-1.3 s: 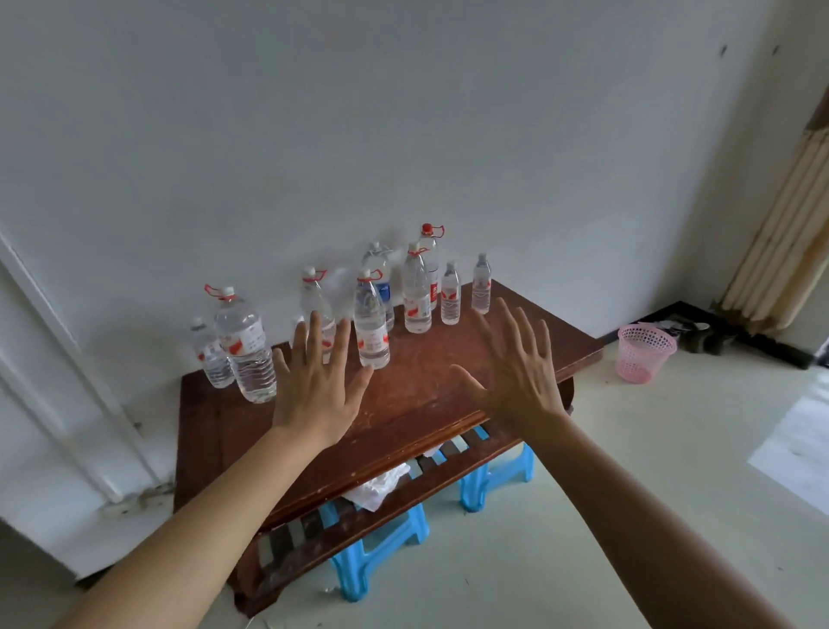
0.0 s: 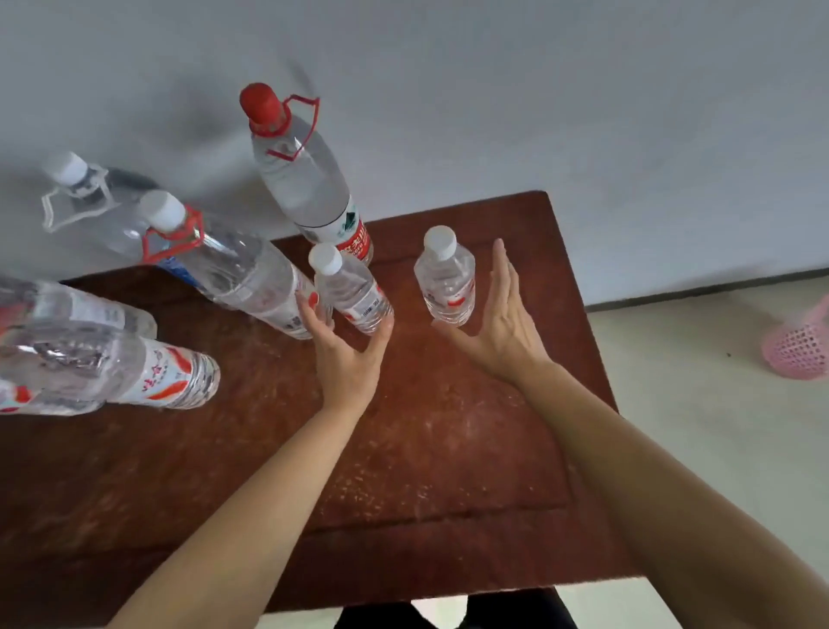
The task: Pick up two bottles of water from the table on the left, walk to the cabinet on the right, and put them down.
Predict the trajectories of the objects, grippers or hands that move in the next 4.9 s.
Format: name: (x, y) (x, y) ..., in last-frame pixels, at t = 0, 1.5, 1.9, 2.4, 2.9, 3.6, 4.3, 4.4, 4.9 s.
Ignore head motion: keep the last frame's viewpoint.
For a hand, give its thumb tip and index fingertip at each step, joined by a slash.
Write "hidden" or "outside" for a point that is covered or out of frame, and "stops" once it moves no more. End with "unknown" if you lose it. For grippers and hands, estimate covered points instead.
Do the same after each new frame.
small clear water bottle with white cap: (352, 291) outside hidden hidden hidden hidden hidden hidden hidden
small clear water bottle with white cap: (447, 279) outside hidden hidden hidden hidden hidden hidden hidden
left hand: (391, 317)/(304, 287) outside unknown
right hand: (433, 321)/(495, 240) outside unknown

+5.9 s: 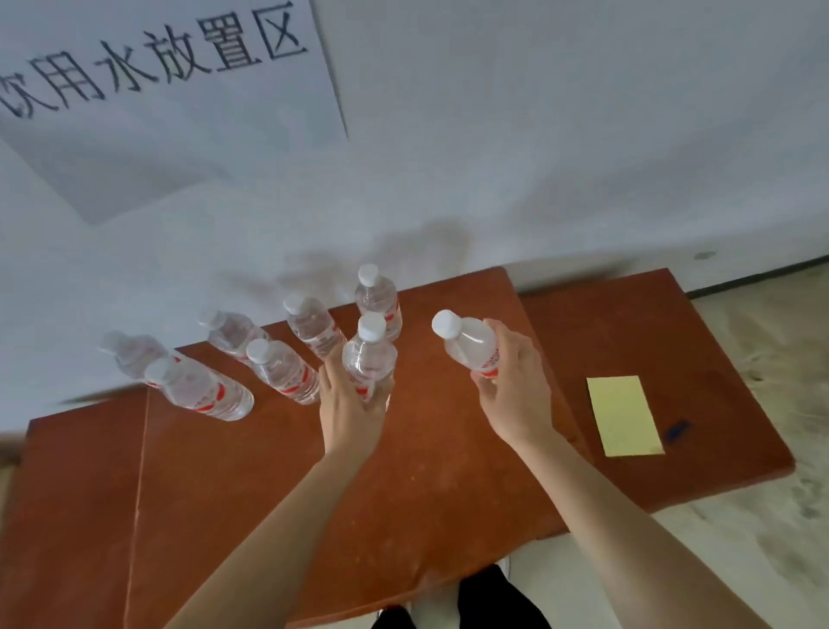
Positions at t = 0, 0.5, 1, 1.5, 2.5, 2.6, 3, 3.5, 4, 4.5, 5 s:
small clear water bottle with white cap: (477, 348) (448, 341) (450, 344) (450, 344) hidden hidden hidden hidden hidden hidden hidden
left hand: (391, 379)/(345, 344) (381, 367)/(337, 351) (360, 372)/(336, 347) outside unknown
right hand: (467, 378)/(489, 323) (434, 355)/(461, 321) (440, 368)/(475, 318) (117, 190)/(94, 32) unknown

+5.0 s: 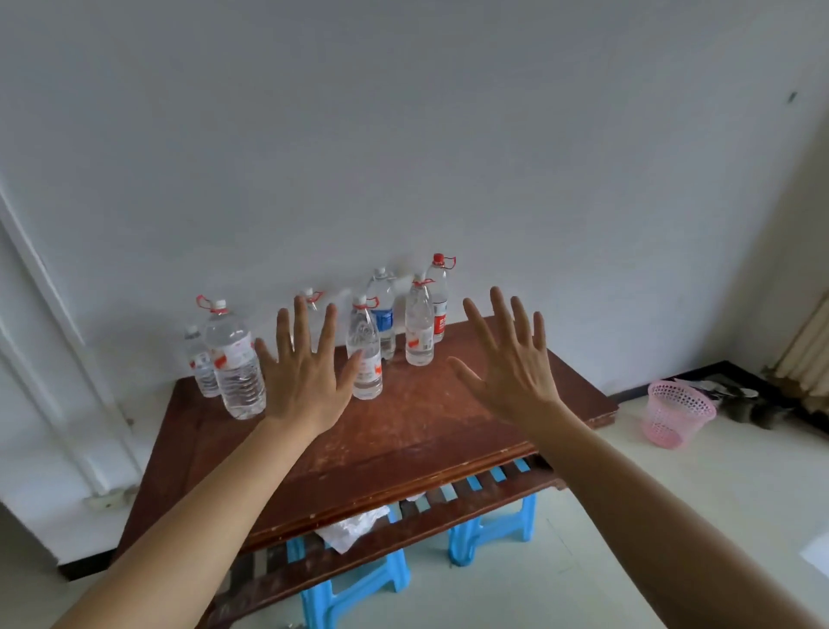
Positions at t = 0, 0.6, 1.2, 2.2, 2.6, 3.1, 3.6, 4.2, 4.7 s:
small clear water bottle with white cap: (202, 362) hidden hidden (197, 364) (193, 415) (182, 512) hidden hidden hidden
small clear water bottle with white cap: (298, 372) (298, 372) (298, 372) (295, 368) (293, 389) (286, 433) outside hidden hidden
left hand: (358, 347)/(329, 304) (374, 308)/(350, 283) (227, 334)/(187, 321) (210, 363)/(180, 352) (211, 410)/(169, 403) (210, 503)/(147, 503) unknown
right hand: (450, 352)/(470, 303) (431, 289)/(444, 254) (289, 321)/(303, 280) (282, 374)/(309, 348) (282, 396)/(306, 366) (278, 439)/(286, 396) outside unknown

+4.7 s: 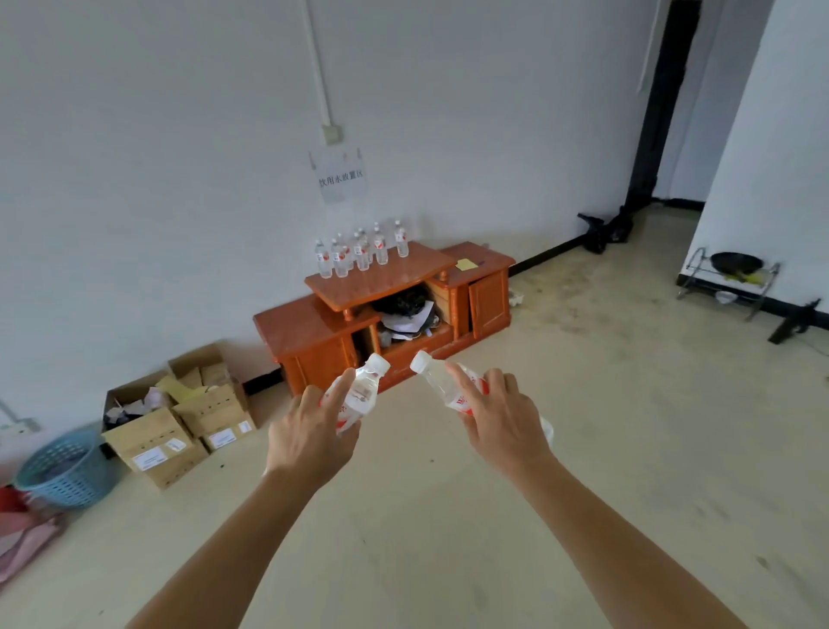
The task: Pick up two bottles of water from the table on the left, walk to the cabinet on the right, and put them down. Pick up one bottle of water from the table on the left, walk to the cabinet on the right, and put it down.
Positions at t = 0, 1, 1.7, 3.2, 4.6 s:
small clear water bottle with white cap: (341, 415) (347, 249) (364, 213) (332, 255) hidden
small clear water bottle with white cap: (477, 399) (419, 257) (414, 219) (373, 255) hidden
left hand: (360, 426)/(344, 372) (358, 247)/(353, 226) (371, 214)/(363, 200) (338, 253)/(324, 255) (257, 223)/(232, 211)
right hand: (466, 426)/(456, 366) (406, 258)/(402, 239) (405, 216)/(403, 203) (367, 247)/(373, 242) (243, 223)/(219, 205)

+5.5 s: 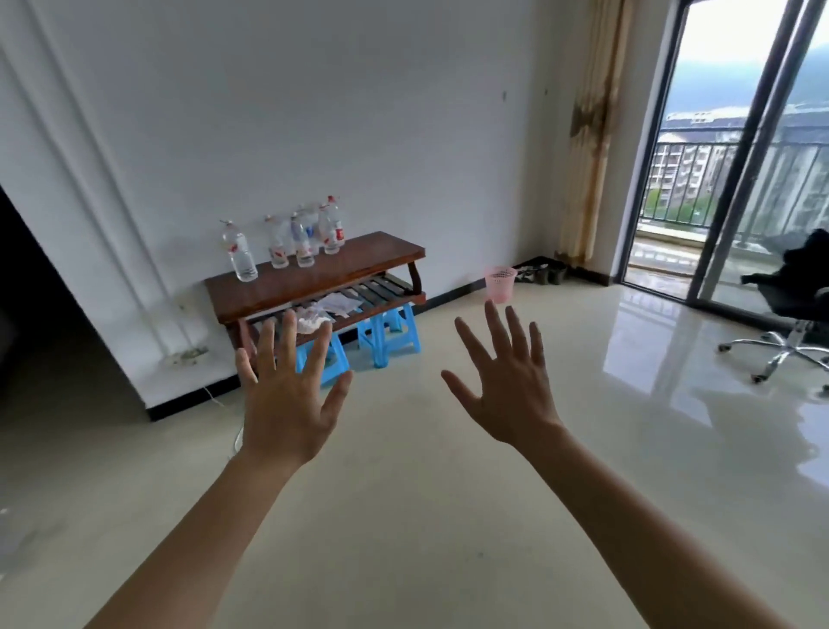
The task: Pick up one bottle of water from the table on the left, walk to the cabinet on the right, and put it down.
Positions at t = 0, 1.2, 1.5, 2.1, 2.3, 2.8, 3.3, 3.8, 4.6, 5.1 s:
large water bottle with red handle: (240, 253) (240, 253) (240, 253) (240, 253) (240, 253) (240, 253) (241, 251) (272, 257) (270, 283) (267, 287)
left hand: (346, 371)/(323, 327) (293, 257)/(277, 250) (277, 240)/(260, 233) (246, 241)/(228, 240) (244, 245)/(227, 242) (231, 249)/(212, 246) (251, 257)/(239, 253) (264, 262)/(258, 256) (261, 280)/(257, 268) (262, 283)/(252, 275)
right hand: (449, 370)/(464, 320) (325, 253)/(330, 239) (305, 234)/(306, 217) (275, 240)/(272, 223) (269, 237)/(268, 222) (224, 228)/(219, 214) (235, 233)/(234, 223) (268, 243)/(284, 228) (276, 276)/(274, 264) (280, 280)/(270, 269)

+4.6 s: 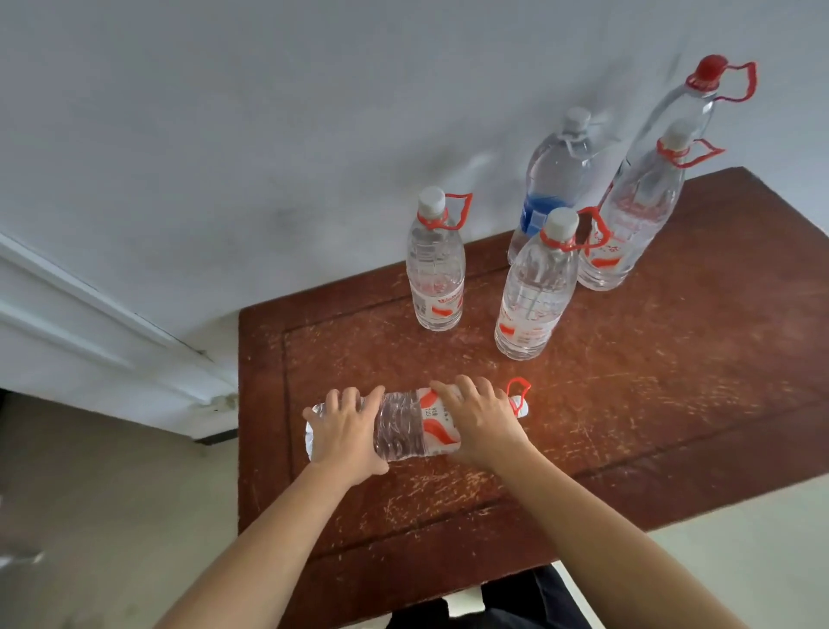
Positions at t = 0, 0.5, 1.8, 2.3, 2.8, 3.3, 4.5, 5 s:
large water bottle with red handle: (414, 423) (405, 444) hidden hidden hidden hidden hidden hidden
left hand: (390, 459)/(379, 382) (395, 494)/(361, 438) unknown
right hand: (440, 448)/(435, 377) (450, 455)/(422, 400) unknown

